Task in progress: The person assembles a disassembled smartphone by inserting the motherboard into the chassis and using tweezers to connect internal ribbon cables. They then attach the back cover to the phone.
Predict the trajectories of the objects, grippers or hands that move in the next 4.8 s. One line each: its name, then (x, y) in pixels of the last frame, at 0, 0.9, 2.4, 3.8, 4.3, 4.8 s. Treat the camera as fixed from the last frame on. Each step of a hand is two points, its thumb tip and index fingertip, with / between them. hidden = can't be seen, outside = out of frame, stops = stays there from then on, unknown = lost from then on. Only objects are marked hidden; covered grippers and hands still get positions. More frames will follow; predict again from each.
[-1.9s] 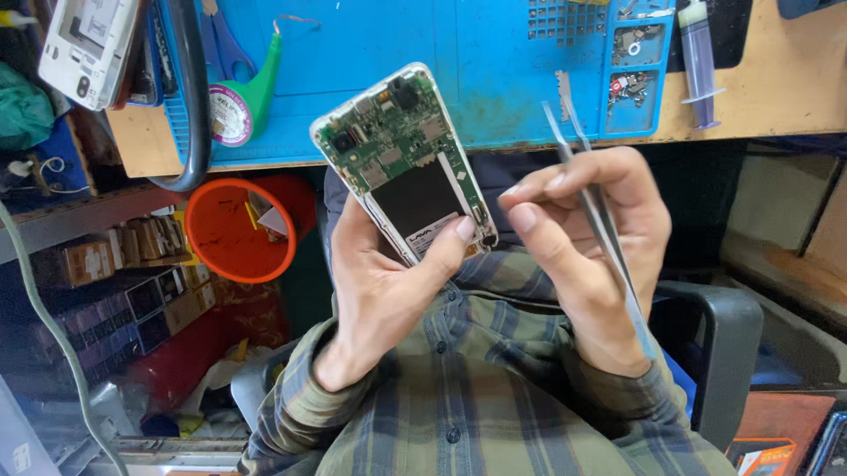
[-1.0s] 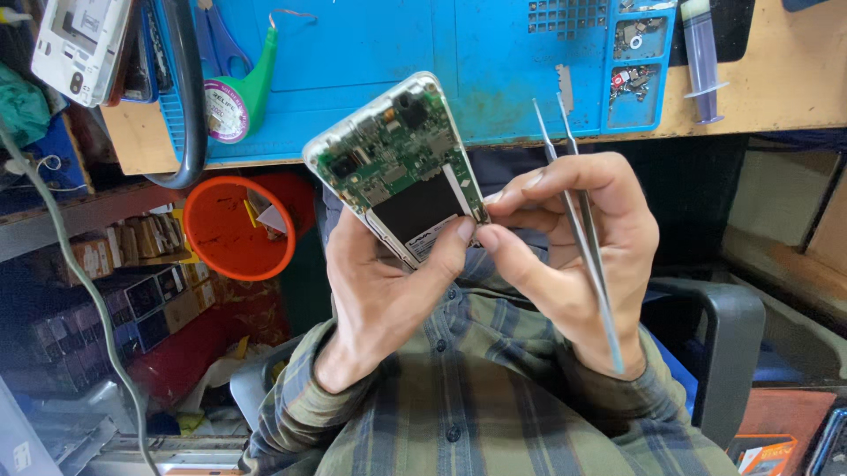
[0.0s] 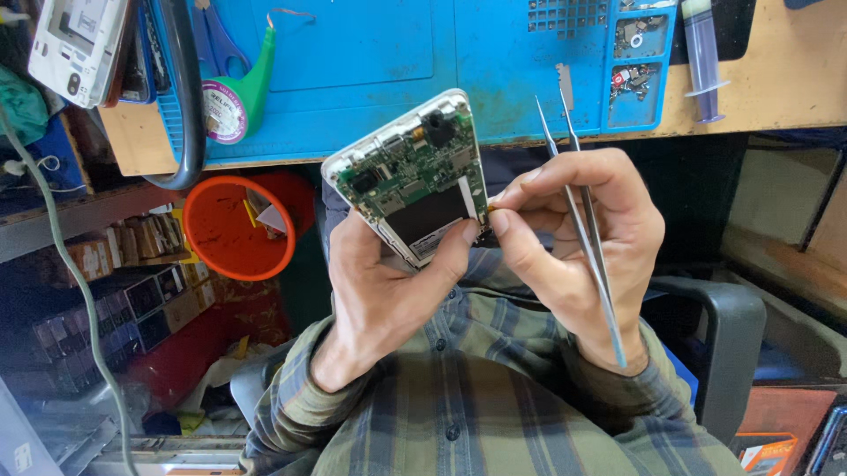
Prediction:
opened smartphone with green motherboard: (410, 182) (418, 187) (431, 176) (398, 157) (382, 138) (255, 127)
metal tweezers: (586, 235) (586, 233) (551, 223) (561, 241) (497, 228) hidden
left hand: (470, 223)/(451, 191) (472, 223)/(452, 195) (464, 208)/(446, 169) (461, 203)/(429, 156) (459, 167)/(430, 139) (273, 129)/(274, 96)
right hand: (496, 213)/(536, 185) (497, 214)/(537, 190) (487, 200)/(516, 171) (500, 206)/(532, 198) (478, 170)/(482, 147) (428, 85)/(394, 4)

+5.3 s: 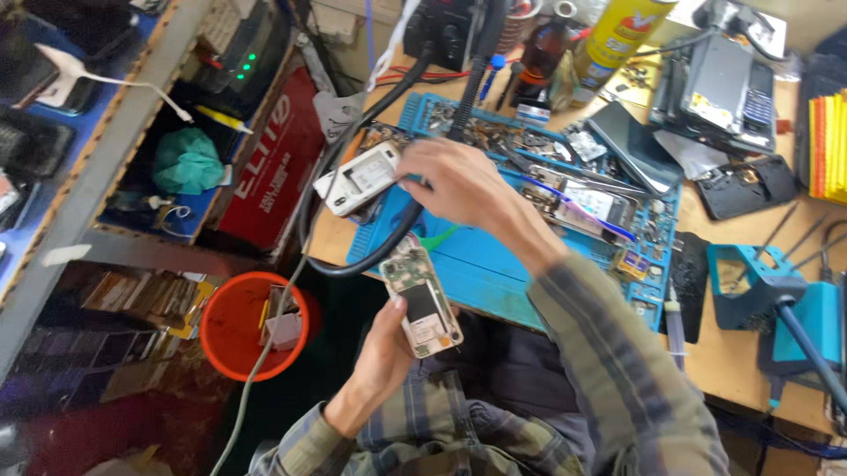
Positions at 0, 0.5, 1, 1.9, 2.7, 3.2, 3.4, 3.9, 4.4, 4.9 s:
opened smartphone with green motherboard: (421, 299) (403, 292) (406, 292) (407, 293) (395, 288) (395, 289) (401, 290) (426, 308) (436, 296) (425, 292)
white inner phone frame: (363, 178) (352, 182) (351, 175) (484, 218) (484, 218) (484, 218) (484, 218) (484, 218) (540, 203) (455, 285)
white phone battery: hidden hidden hidden hidden (379, 133) (463, 190) (487, 267) (487, 275) stops
left hand: (398, 299)/(433, 291) (377, 283)/(421, 279) (380, 283)/(426, 282) (384, 281)/(427, 277) (368, 275)/(409, 266) (368, 278)/(411, 274) (371, 276)/(424, 279) (379, 286)/(444, 288) (398, 275)/(453, 275) (405, 290)/(423, 262)
right hand: (404, 180)/(396, 180) (369, 200)/(340, 161) (374, 182)/(365, 177) (455, 204)/(460, 197) (373, 130)/(385, 135) (474, 197)/(478, 200) (497, 277)/(481, 263) (498, 238)/(495, 225) (522, 244)/(557, 205) (440, 315)/(471, 265)

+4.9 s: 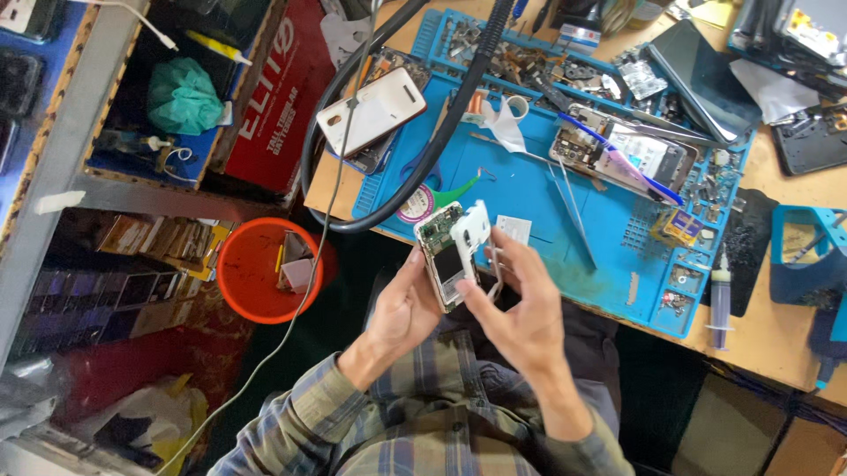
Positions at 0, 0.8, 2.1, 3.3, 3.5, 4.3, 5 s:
opened smartphone with green motherboard: (443, 255) (433, 255) (467, 271) (523, 337) (545, 356) (570, 364) (584, 371)
white inner phone frame: (478, 251) (451, 260) (502, 282) (623, 368) (654, 413) (691, 424) (701, 448)
left hand: (422, 253)/(442, 221) (419, 259)/(435, 220) (455, 277)/(462, 232) (478, 353)/(508, 311) (490, 369)/(526, 326) (513, 373)/(550, 337) (528, 356)/(555, 338)
right hand: (459, 283)/(497, 228) (437, 294)/(478, 237) (480, 309)/(511, 252) (555, 355)/(582, 296) (564, 366)/(607, 334) (588, 377)/(636, 350) (601, 395)/(661, 385)

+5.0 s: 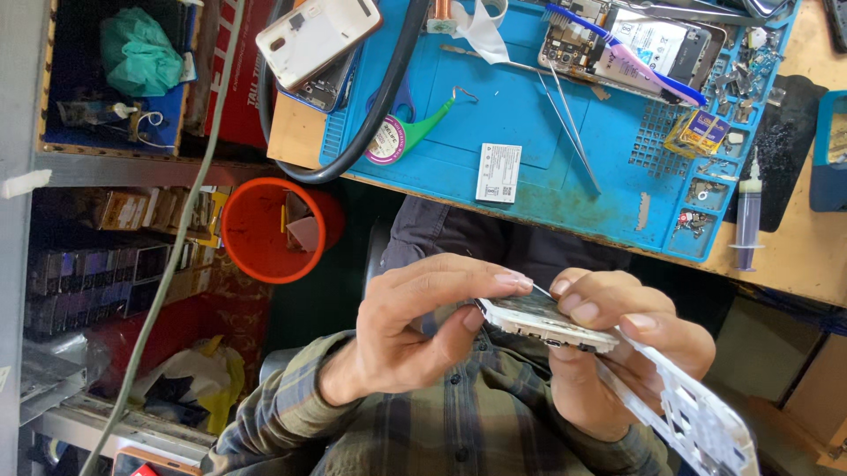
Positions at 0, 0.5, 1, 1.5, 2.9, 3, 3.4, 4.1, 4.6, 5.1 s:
opened smartphone with green motherboard: (545, 321) (549, 320) (550, 323) (542, 308) (517, 212) (520, 210) (521, 213) (531, 254) (558, 224) (541, 247)
white inner phone frame: (675, 403) (684, 402) (689, 402) (687, 383) (516, 206) (520, 204) (521, 207) (530, 260) (559, 230) (536, 256)
left hand: (477, 310)/(512, 287) (480, 309)/(515, 289) (481, 318)/(514, 294) (481, 303)/(511, 282) (500, 195)/(505, 169) (500, 193)/(505, 169) (497, 190)/(504, 176) (538, 235)/(527, 223) (509, 253)/(515, 199) (542, 223)/(545, 210)
right hand: (569, 345)/(635, 331) (573, 340)/(641, 326) (571, 344)/(642, 327) (567, 320)/(632, 299) (498, 227)/(544, 189) (498, 228)/(547, 190) (500, 227)/(551, 190) (556, 231)/(557, 218) (595, 225)/(606, 212) (569, 225)/(552, 225)

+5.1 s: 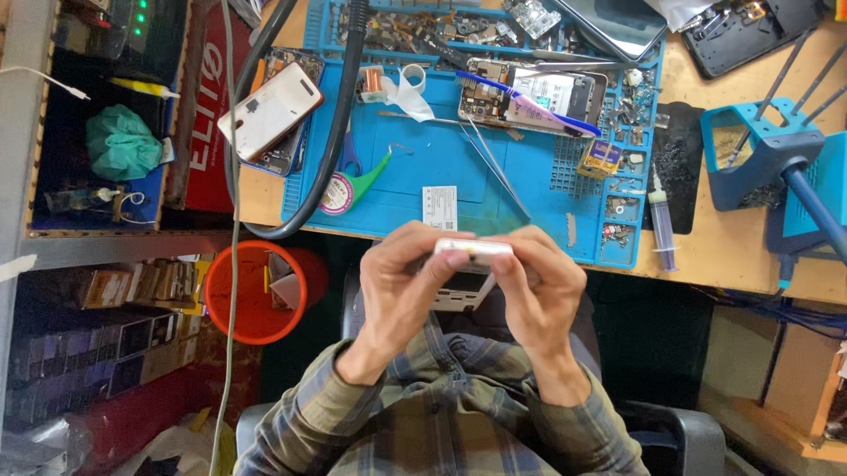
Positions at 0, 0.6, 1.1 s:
opened smartphone with green motherboard: (470, 267) (432, 229) (440, 207)
white inner phone frame: (467, 275) (432, 229) (440, 207)
left hand: (465, 246)/(467, 235) (422, 227)/(424, 219) (456, 274)/(442, 242)
right hand: (490, 245)/(480, 248) (451, 248)/(449, 284) (446, 250)/(453, 268)

